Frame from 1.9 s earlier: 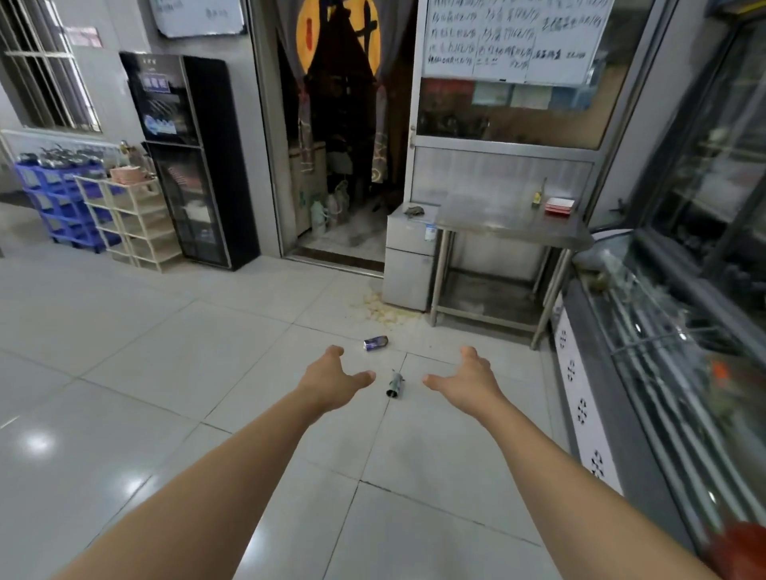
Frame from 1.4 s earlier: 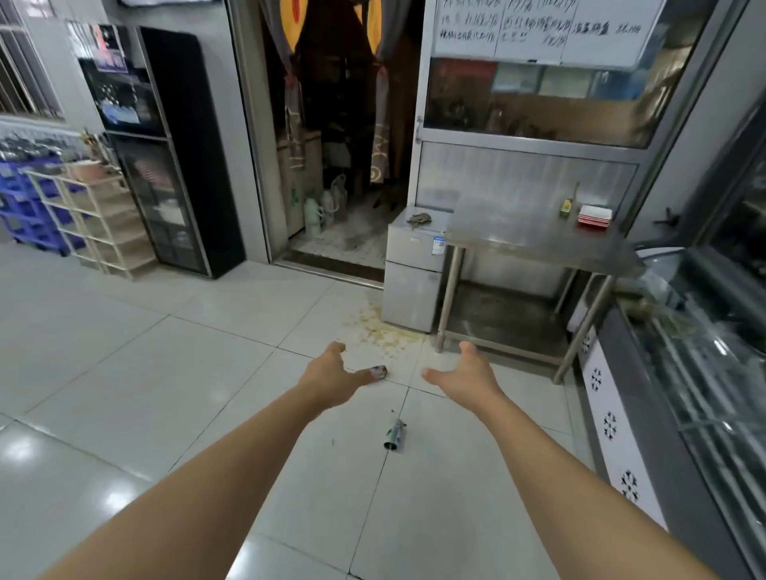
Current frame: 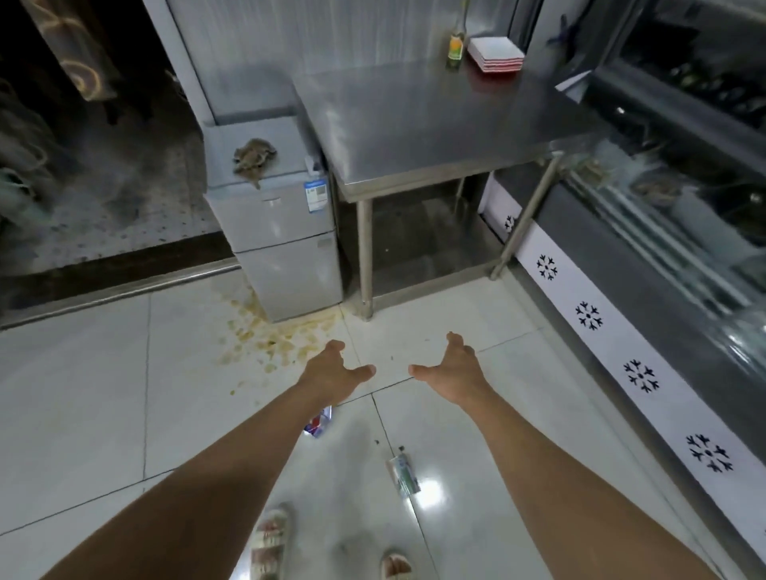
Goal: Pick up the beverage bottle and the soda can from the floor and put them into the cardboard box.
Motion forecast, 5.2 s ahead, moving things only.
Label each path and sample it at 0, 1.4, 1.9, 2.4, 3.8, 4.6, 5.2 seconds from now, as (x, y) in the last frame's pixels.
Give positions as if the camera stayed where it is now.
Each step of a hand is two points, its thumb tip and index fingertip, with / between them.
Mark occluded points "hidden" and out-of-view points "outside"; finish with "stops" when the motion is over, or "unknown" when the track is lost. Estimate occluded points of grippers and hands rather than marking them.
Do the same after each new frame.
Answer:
dented blue Pabst Blue Ribbon can: (317, 421) (317, 421) (317, 421) (323, 410) (380, 242) outside hidden
slim pale green beverage can: (403, 475) (402, 470) (368, 444) (350, 429) (442, 310) outside hidden
left hand: (376, 362)/(344, 343) (371, 445)/(365, 429) (339, 427)/(331, 414) (327, 429)/(308, 408) (375, 279)/(358, 239) outside unknown
right hand: (407, 366)/(450, 335) (388, 473)/(411, 459) (358, 445)/(373, 435) (339, 424)/(355, 415) (422, 285)/(459, 293) unknown

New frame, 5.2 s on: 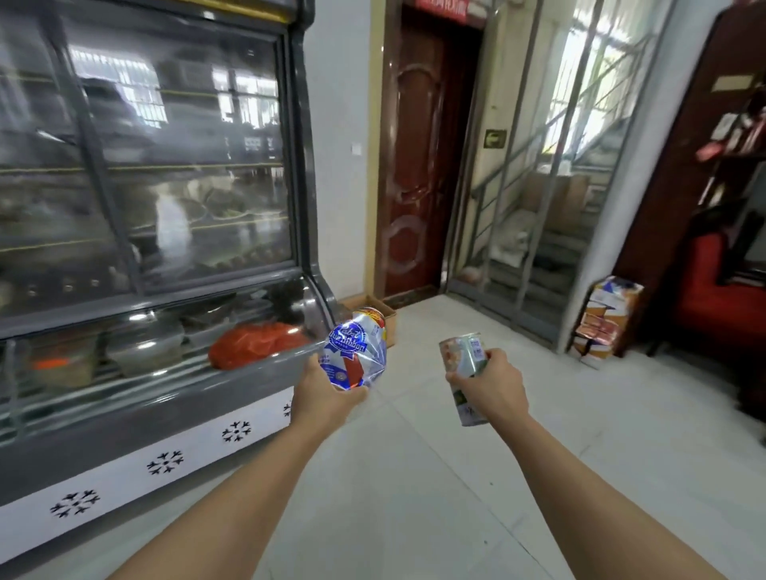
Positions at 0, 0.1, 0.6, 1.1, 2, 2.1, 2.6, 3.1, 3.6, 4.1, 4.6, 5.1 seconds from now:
dented blue Pabst Blue Ribbon can: (356, 349) (380, 326) (459, 259) (500, 233) (504, 204) (501, 205) (473, 203) (438, 199) (417, 206) (389, 223) (379, 249) (377, 285)
slim pale green beverage can: (468, 378) (480, 355) (529, 285) (556, 247) (539, 212) (536, 210) (502, 206) (461, 200) (426, 202) (393, 215) (374, 243) (369, 279)
left hand: (370, 384)/(332, 357) (392, 356)/(358, 332) (466, 280)/(443, 264) (509, 248)/(485, 238) (510, 213)/(493, 207) (508, 212)/(491, 207) (482, 208)/(467, 207) (447, 203)/(435, 202) (425, 208)/(418, 210) (397, 223)/(391, 227) (384, 245)/(383, 253) (380, 279)/(382, 289)
right hand: (450, 369)/(479, 358) (463, 347)/(490, 338) (515, 278)/(537, 277) (546, 241)/(561, 240) (533, 209)/(542, 207) (530, 207)/(538, 205) (498, 204)/(502, 202) (458, 199)/(460, 197) (425, 201)/(423, 200) (394, 215)/(389, 214) (375, 243)/(368, 243) (370, 280)/(364, 281)

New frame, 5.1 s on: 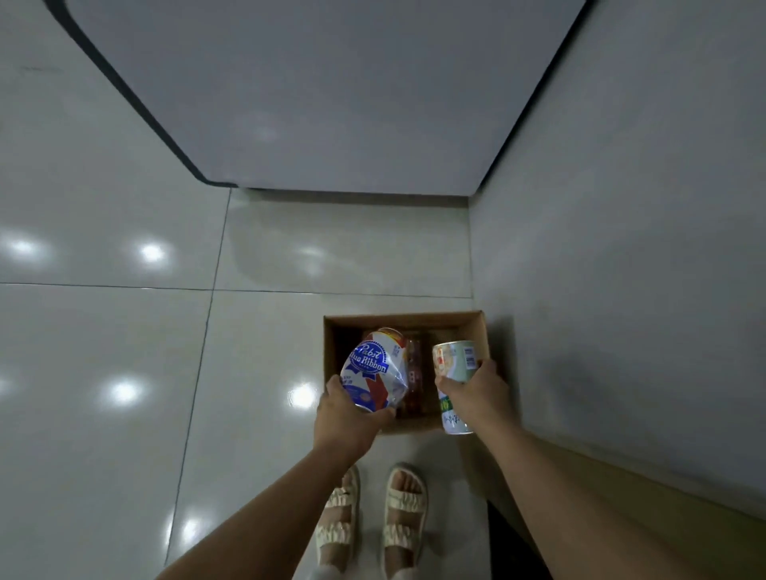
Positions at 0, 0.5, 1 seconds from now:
dented blue Pabst Blue Ribbon can: (376, 371) (391, 366) (380, 361)
slim pale green beverage can: (457, 386) (438, 378) (425, 376)
left hand: (395, 407)/(351, 381) (402, 389)/(366, 363) (394, 384)/(356, 361)
right hand: (437, 376)/(469, 366) (425, 373)/(449, 366) (416, 383)/(443, 364)

